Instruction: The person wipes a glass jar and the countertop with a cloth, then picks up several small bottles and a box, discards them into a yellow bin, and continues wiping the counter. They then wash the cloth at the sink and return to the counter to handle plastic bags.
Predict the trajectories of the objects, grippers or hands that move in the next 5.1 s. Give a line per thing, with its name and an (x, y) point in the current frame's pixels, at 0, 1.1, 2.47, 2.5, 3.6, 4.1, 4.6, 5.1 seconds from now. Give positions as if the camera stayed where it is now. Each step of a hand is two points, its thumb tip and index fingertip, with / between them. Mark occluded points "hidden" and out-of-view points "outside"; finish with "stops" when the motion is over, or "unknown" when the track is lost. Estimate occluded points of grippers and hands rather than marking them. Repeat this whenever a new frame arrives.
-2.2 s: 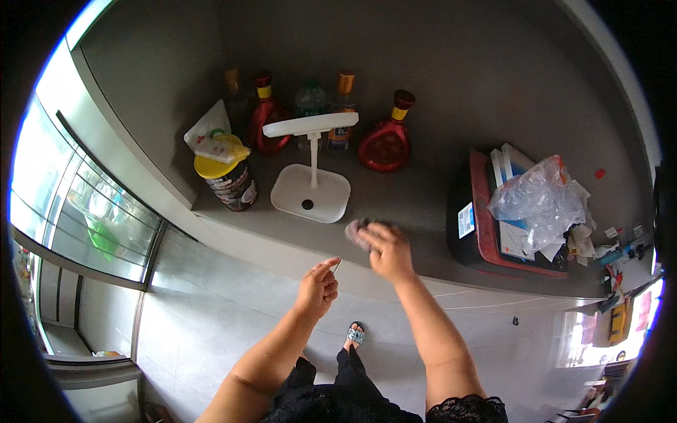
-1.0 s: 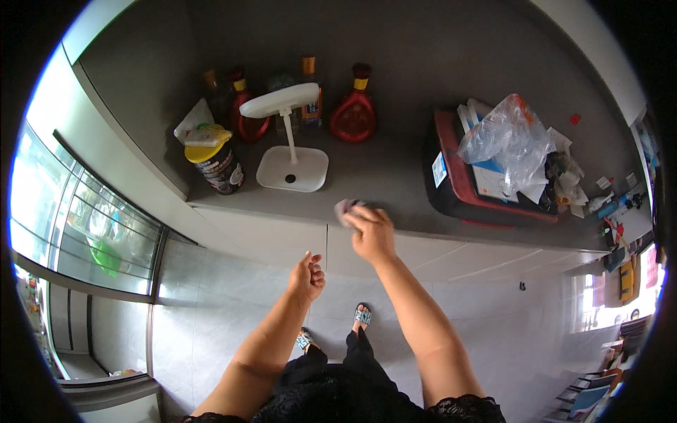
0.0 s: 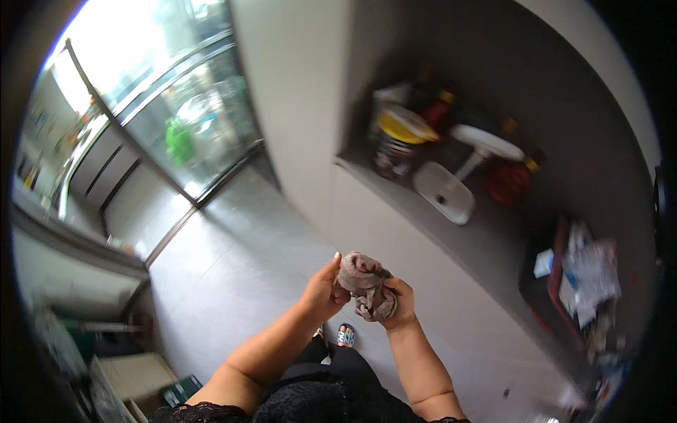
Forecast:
pinkish-gray cleaning cloth: (366, 286) (94, 206) (155, 139) (157, 140) (125, 93) (121, 89) (123, 95) (129, 96)
left hand: (336, 255)/(349, 266) (88, 210)/(89, 209) (162, 139)/(167, 144) (163, 139)/(168, 145) (123, 92)/(126, 92) (115, 94)/(113, 92) (116, 98)/(113, 97) (128, 96)/(130, 96)
right hand: (387, 279)/(364, 268) (97, 198)/(92, 204) (159, 136)/(162, 135) (160, 137)/(163, 135) (129, 88)/(127, 92) (121, 87)/(122, 88) (123, 92)/(124, 93) (127, 93)/(131, 93)

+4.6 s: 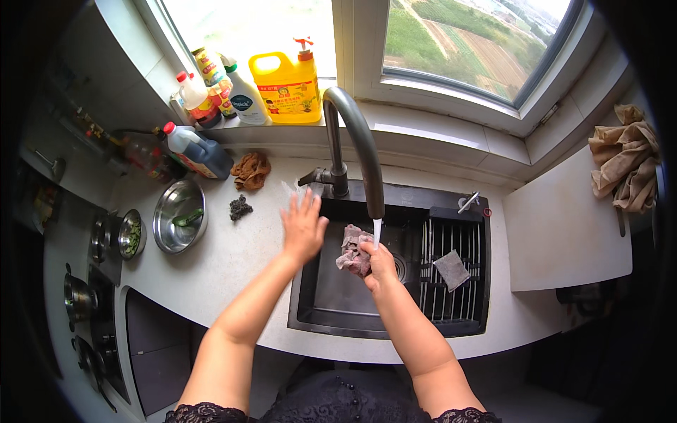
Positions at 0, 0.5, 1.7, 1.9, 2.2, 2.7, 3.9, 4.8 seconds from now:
pinkish-gray cleaning cloth: (354, 252) (371, 259) (370, 255) (375, 261) (371, 268) (370, 264) (358, 269) (365, 273)
left hand: (322, 220)/(315, 197) (368, 250)/(371, 249) (361, 268)/(366, 240) (360, 262)/(362, 236) (370, 261)/(362, 244) (351, 246)/(343, 243) (343, 251)/(366, 257) (351, 266)/(347, 265)
right hand: (361, 243)/(361, 235) (373, 260)/(384, 249) (365, 272)/(365, 253) (380, 261)/(382, 253) (375, 261)/(375, 257) (377, 266)/(375, 261) (351, 277)/(357, 280) (355, 262)/(360, 262)

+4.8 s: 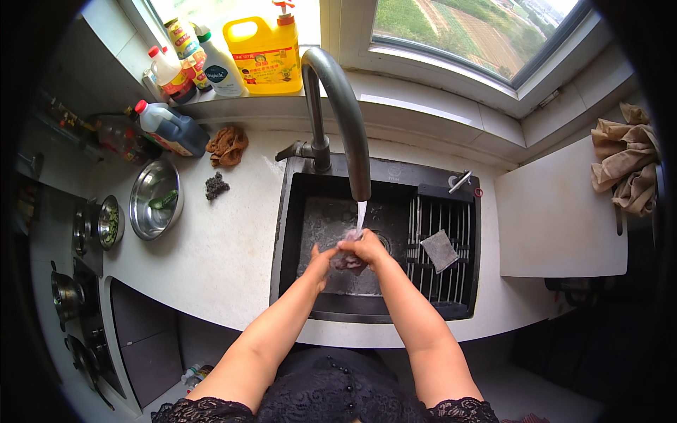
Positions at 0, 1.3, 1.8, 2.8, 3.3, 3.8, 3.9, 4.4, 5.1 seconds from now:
pinkish-gray cleaning cloth: (350, 254) (339, 239) (359, 254) (340, 248) (351, 252) (344, 247) (350, 246) (338, 238) (340, 245)
left hand: (335, 246)/(332, 245) (321, 216)/(320, 223) (338, 221)/(357, 243) (332, 235)/(349, 244) (342, 235)/(354, 241) (330, 240)/(326, 243) (330, 237)/(334, 245) (318, 226)/(346, 230) (344, 231)/(351, 239)
right hand: (340, 242)/(345, 242) (367, 234)/(368, 232) (356, 240)/(357, 234) (348, 252)/(353, 258) (357, 246)/(362, 253) (366, 242)/(370, 233) (358, 249)/(360, 240) (339, 262)/(346, 261) (343, 246)/(348, 253)

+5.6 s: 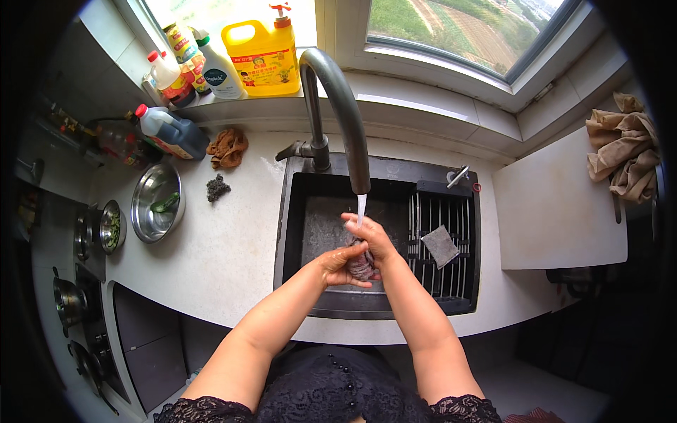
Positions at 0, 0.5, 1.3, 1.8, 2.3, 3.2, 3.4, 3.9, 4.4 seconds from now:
pinkish-gray cleaning cloth: (361, 261) (361, 247) (346, 257) (357, 236) (352, 243) (349, 235) (347, 242) (362, 240) (361, 244)
left hand: (366, 244)/(374, 252) (376, 273)/(370, 268) (343, 248)/(352, 254) (355, 237)/(346, 220) (351, 228)/(345, 229) (325, 211)/(320, 216) (326, 216)/(326, 216) (350, 263)/(354, 251) (330, 228)/(354, 227)
right hand: (352, 224)/(345, 218) (353, 219)/(349, 221) (355, 246)/(355, 246) (356, 247)/(354, 227) (345, 247)/(350, 228) (378, 214)/(372, 225) (370, 215)/(365, 224) (364, 236)/(364, 231) (374, 241)/(373, 238)

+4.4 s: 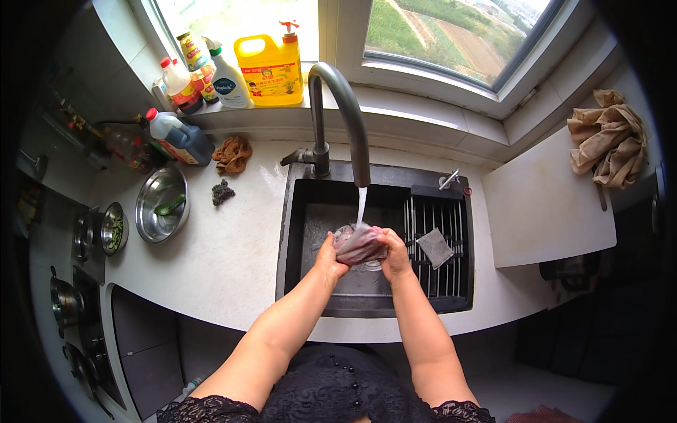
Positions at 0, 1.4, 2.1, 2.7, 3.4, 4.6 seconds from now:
pinkish-gray cleaning cloth: (359, 244) (361, 256) (356, 237) (349, 244) (340, 244) (360, 239)
left hand: (328, 231)/(351, 230) (371, 261)/(373, 258) (366, 253)/(359, 250) (334, 236)/(346, 251) (349, 247)/(338, 231) (352, 222)/(350, 226)
right hand: (371, 239)/(370, 237) (356, 223)/(348, 221) (360, 219)/(355, 218) (372, 248)/(366, 230) (358, 229)/(370, 222) (375, 224)/(369, 229)

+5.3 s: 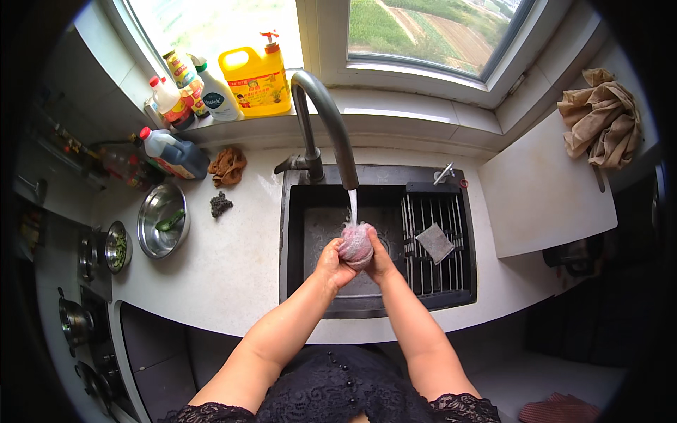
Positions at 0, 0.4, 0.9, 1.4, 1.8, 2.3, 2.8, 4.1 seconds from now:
left hand: (341, 234)/(356, 232) (360, 254)/(363, 256) (362, 273)/(361, 265) (357, 261)/(354, 257) (346, 246)/(352, 250) (338, 248)/(342, 251) (335, 223)/(354, 231) (290, 168)/(279, 172)
right hand: (373, 228)/(357, 229) (351, 228)/(342, 222) (345, 235)/(352, 241) (354, 236)/(356, 232) (362, 248)/(365, 234) (366, 243)/(371, 229) (365, 240)/(364, 221) (358, 223)/(360, 221)

